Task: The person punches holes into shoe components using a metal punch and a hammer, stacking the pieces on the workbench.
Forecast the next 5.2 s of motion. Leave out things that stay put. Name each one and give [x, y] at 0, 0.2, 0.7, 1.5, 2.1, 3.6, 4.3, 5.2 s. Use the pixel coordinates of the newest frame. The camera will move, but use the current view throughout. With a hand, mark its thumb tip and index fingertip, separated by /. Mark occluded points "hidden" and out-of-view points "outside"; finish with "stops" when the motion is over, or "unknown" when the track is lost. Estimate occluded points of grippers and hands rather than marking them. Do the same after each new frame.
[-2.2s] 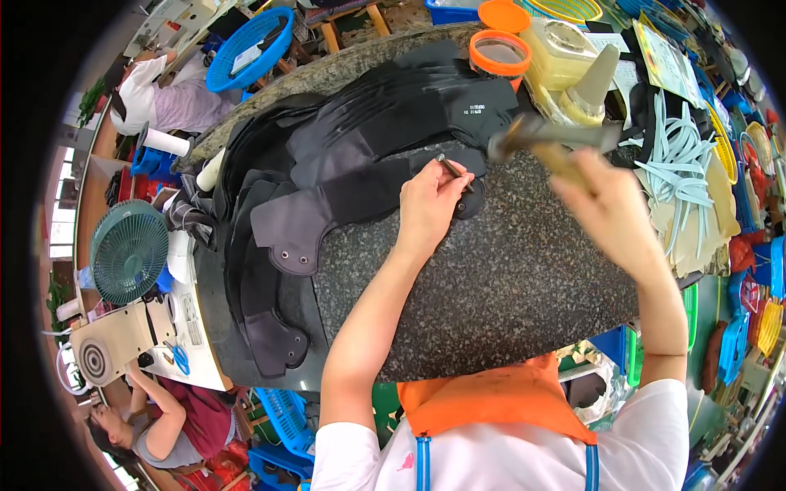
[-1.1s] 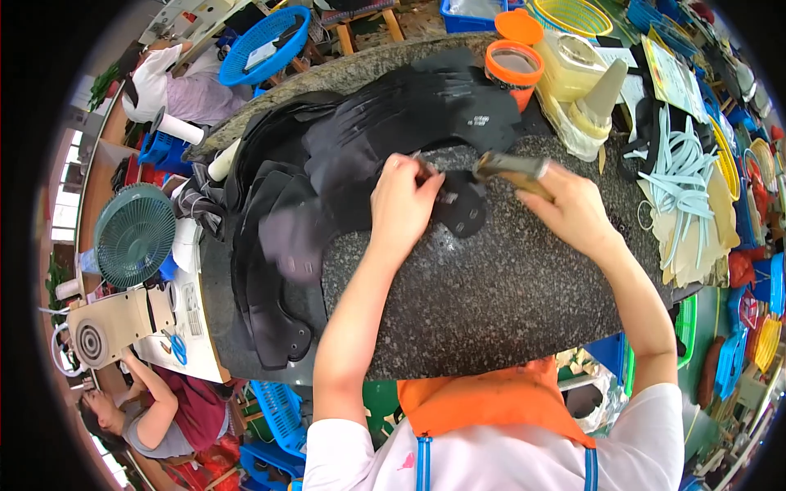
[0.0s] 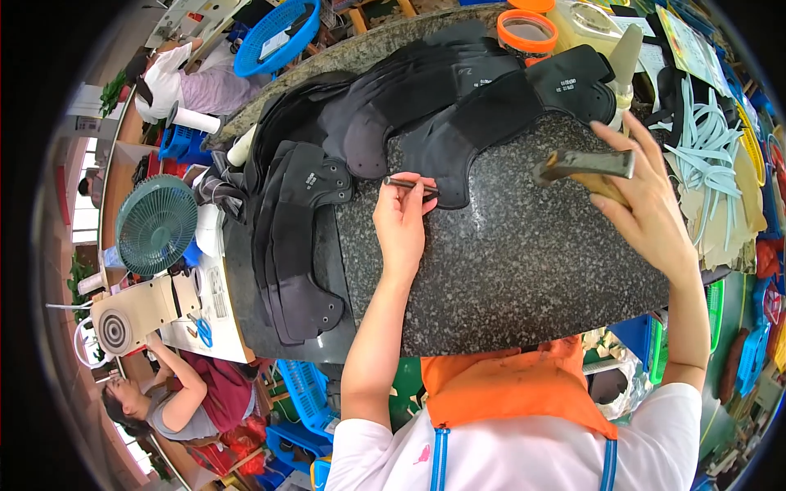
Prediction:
hammer with wooden handle: [589, 176] [552, 196] [532, 143] [559, 87] [484, 198] [538, 223] [704, 173] [675, 172]
metal punch: [409, 185] [415, 184] [417, 190] [436, 189] [419, 182] [468, 203] [498, 216] [511, 187]
black curved shoe piece: [501, 110] [496, 103] [496, 103] [496, 103] [496, 103] [393, 198] [401, 195] [401, 195]
left hand: [419, 184]/[420, 176] [423, 185]/[427, 174] [427, 194]/[433, 184] [447, 193]/[450, 188] [429, 186]/[434, 178] [482, 213]/[487, 208] [496, 224]/[496, 217] [512, 202]/[506, 195]
right hand: [606, 197]/[604, 172] [569, 214]/[585, 199] [541, 188]/[553, 157] [554, 142]/[572, 137] [500, 219]/[522, 204] [547, 245]/[569, 234] [653, 222]/[640, 205] [660, 205]/[643, 181]

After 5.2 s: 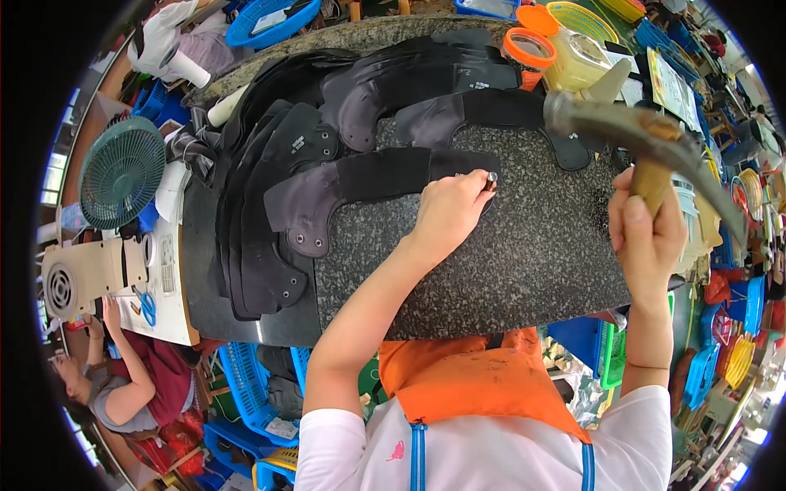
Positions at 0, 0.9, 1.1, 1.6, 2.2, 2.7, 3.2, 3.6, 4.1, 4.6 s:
hammer with wooden handle: [653, 166] [500, 208] [514, 204] [460, 169] [450, 158] [494, 116] [464, 171] [409, 179] [504, 180] [591, 129]
metal punch: [490, 180] [454, 157] [377, 164] [400, 189] [386, 171] [398, 172] [392, 162] [376, 130] [453, 134] [460, 152]
black curved shoe piece: [383, 173] [365, 173] [316, 224] [265, 222] stops
black curved shoe piece: [501, 108] [501, 108] [501, 108] [472, 118] [480, 118] [480, 118] [480, 118] [471, 126] [376, 151] [389, 138]
left hand: [489, 194]/[484, 187] [462, 172]/[452, 167] [390, 170]/[381, 171] [416, 191]/[416, 195] [391, 177]/[392, 163] [405, 174]/[411, 167] [400, 156]/[407, 156] [384, 143]/[377, 148] [465, 143]/[470, 142] [468, 160]/[476, 151]
right hand: [642, 188]/[624, 174] [507, 231]/[524, 219] [519, 230]/[530, 214] [474, 193]/[493, 183] [479, 189]/[475, 163] [514, 172]/[533, 167] [491, 202]/[512, 191] [442, 201]/[462, 190] [528, 214]/[544, 213] [603, 175]/[610, 179]

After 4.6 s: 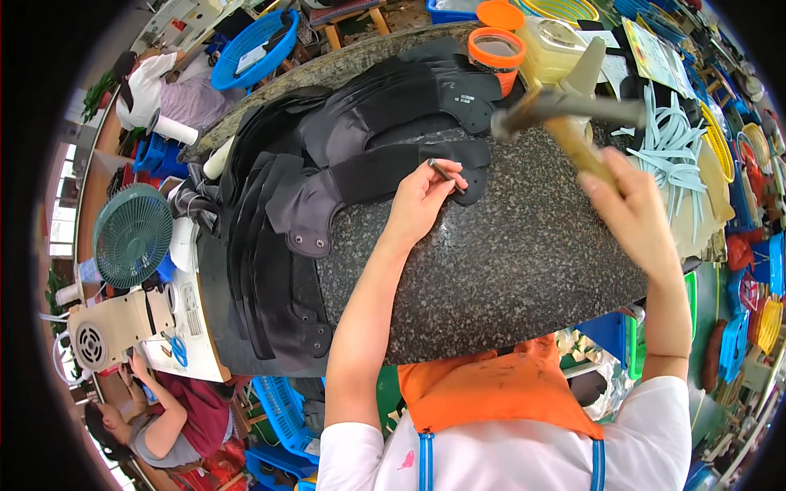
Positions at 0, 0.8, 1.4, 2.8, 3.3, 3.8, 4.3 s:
hammer with wooden handle: [565, 129] [520, 185] [513, 170] [545, 167] [464, 121] [440, 137] [437, 177]
metal punch: [443, 173] [455, 159] [453, 152] [367, 189] [366, 190] [378, 186] [370, 182]
black curved shoe piece: [399, 107] [399, 107] [399, 107] [464, 130] [452, 132] stops
left hand: [452, 180]/[459, 169] [465, 161]/[467, 158] [466, 162]/[463, 154] [377, 186]/[383, 183] [372, 189]/[376, 184] [385, 185]/[390, 180] [382, 184]/[382, 177]
right hand: [584, 178]/[595, 178] [545, 216]/[562, 213] [538, 202]/[558, 195] [567, 197]/[570, 180] [500, 167]/[505, 148] [475, 179]/[503, 169] [472, 205]/[502, 192]

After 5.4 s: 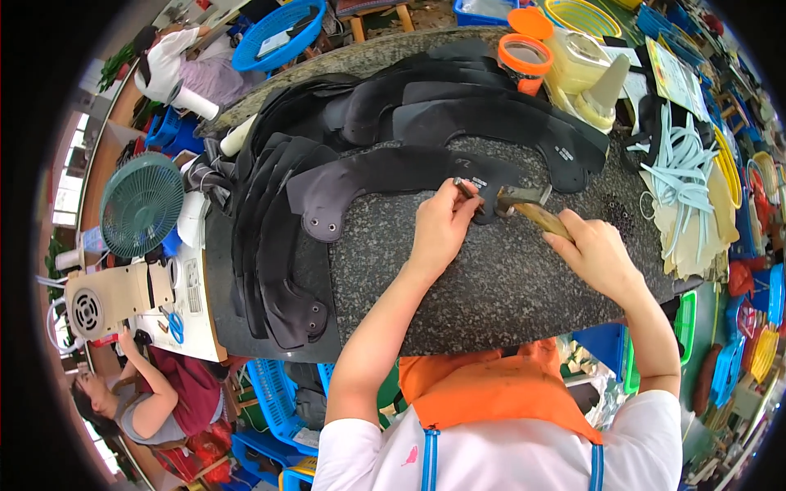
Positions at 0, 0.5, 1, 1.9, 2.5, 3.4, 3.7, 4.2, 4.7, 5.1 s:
hammer with wooden handle: [528, 209] [540, 198] [553, 192] [509, 210] [456, 230] [442, 90] [408, 136] [425, 158] [463, 91] [445, 127]
metal punch: [465, 191] [481, 198] [477, 181] [398, 165] [402, 163] [232, 236] [291, 239] [360, 212] [370, 208] [377, 209]
black curved shoe piece: [395, 168] [400, 170] [400, 170] [417, 168] [413, 136] [221, 231] [236, 241] stops
black curved shoe piece: [491, 118] [491, 118] [491, 118] [491, 118] [491, 118] [492, 117] [471, 158] [430, 170] stops
left hand: [475, 198]/[477, 195] [478, 201]/[482, 195] [487, 188]/[490, 184] [398, 181]/[383, 181] [410, 166]/[407, 162] [242, 243]/[236, 246] [312, 226]/[311, 224] [370, 210]/[370, 204] [374, 212]/[377, 204] [385, 211]/[388, 204]
right hand: [552, 239]/[569, 233] [567, 230]/[583, 219] [571, 228]/[589, 225] [533, 238]/[551, 228] [482, 255]/[503, 242] [460, 125]/[468, 105] [438, 154]/[447, 140] [450, 195]/[456, 170] [439, 190]/[452, 154] [468, 187]/[483, 165]

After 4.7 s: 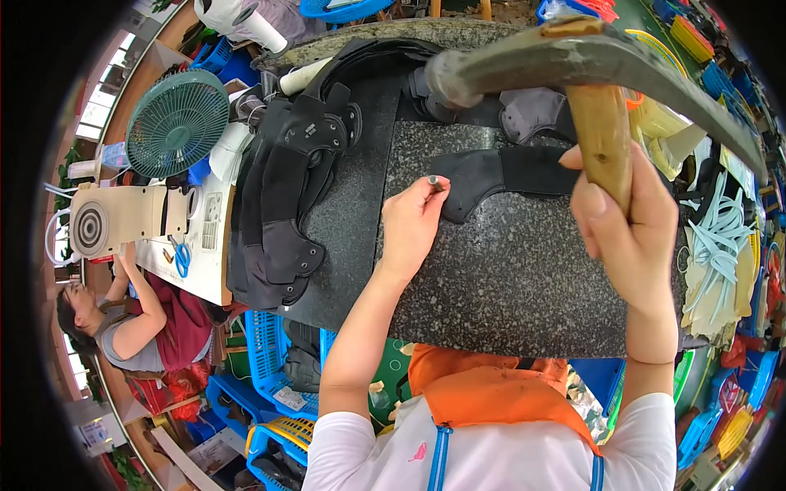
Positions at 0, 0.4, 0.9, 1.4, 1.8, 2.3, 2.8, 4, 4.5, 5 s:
hammer with wooden handle: [598, 110] [566, 136] [501, 207] [543, 210] [565, 222] [711, 176] [576, 212] [560, 122] [534, 194] [534, 192]
metal punch: [436, 185] [443, 188] [429, 167] [348, 167] [503, 179] [521, 193] [516, 171] [359, 135] [463, 205] [461, 167]
black curved shoe piece: [538, 169] [538, 169] [538, 169] [451, 159] [443, 152] [443, 152] [443, 152] [291, 183] [311, 189] [311, 189]
black curved shoe piece: [594, 133] [594, 133] [594, 133] [594, 133] [594, 133] [594, 133] [594, 133] [597, 133] [572, 152] [570, 150]
left hand: [439, 190]/[444, 183] [451, 193]/[456, 187] [440, 169]/[443, 166] [359, 178]/[354, 175] [511, 189]/[515, 187] [518, 198]/[528, 188] [525, 178]/[529, 173] [386, 127]/[383, 125] [469, 199]/[473, 198] [469, 170]/[472, 163]
right hand: [552, 195]/[566, 163] [574, 200]/[589, 184] [524, 240]/[543, 227] [560, 245]/[579, 236] [578, 257]/[592, 253] [663, 223]/[663, 207] [590, 247]/[605, 243] [554, 144]/[545, 133] [548, 224]/[564, 218] [545, 225]/[564, 219]

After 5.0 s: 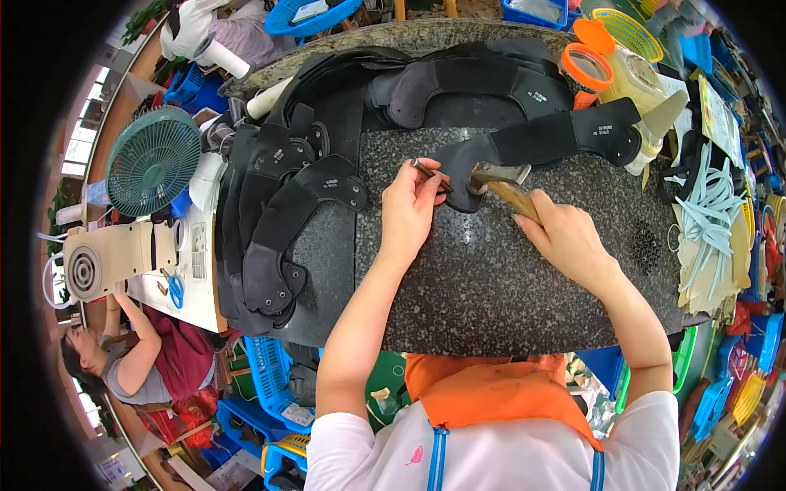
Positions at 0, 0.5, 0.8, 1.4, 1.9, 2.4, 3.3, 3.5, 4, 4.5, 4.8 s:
hammer with wooden handle: [506, 189] [502, 172] [585, 130] [530, 216] [494, 188] [551, 237] [528, 236] stops
metal punch: [429, 173] [447, 173] [451, 179] [426, 177] [458, 226] [461, 200] hidden hidden hidden hidden hidden
black curved shoe piece: [534, 140] [534, 140] [534, 140] [534, 140] [534, 140] [534, 140] [555, 146] [548, 149] [544, 153] [554, 170] [552, 165]
left hand: [437, 174]/[440, 167] [449, 183]/[452, 173] [459, 182]/[464, 177] [432, 182]/[440, 172] [446, 225]/[454, 202] [456, 209]/[461, 180] [456, 217]/[459, 191] [456, 221]/[461, 196] stops
right hand: [521, 222]/[541, 212] [534, 214]/[549, 202] [591, 189]/[601, 178] [540, 242]/[558, 232] [519, 221]/[536, 213] [574, 261]/[581, 237] [493, 141]/[492, 132] [493, 146]/[491, 136] [500, 196]/[494, 186] [488, 189]/[488, 176] [484, 188]/[487, 174]

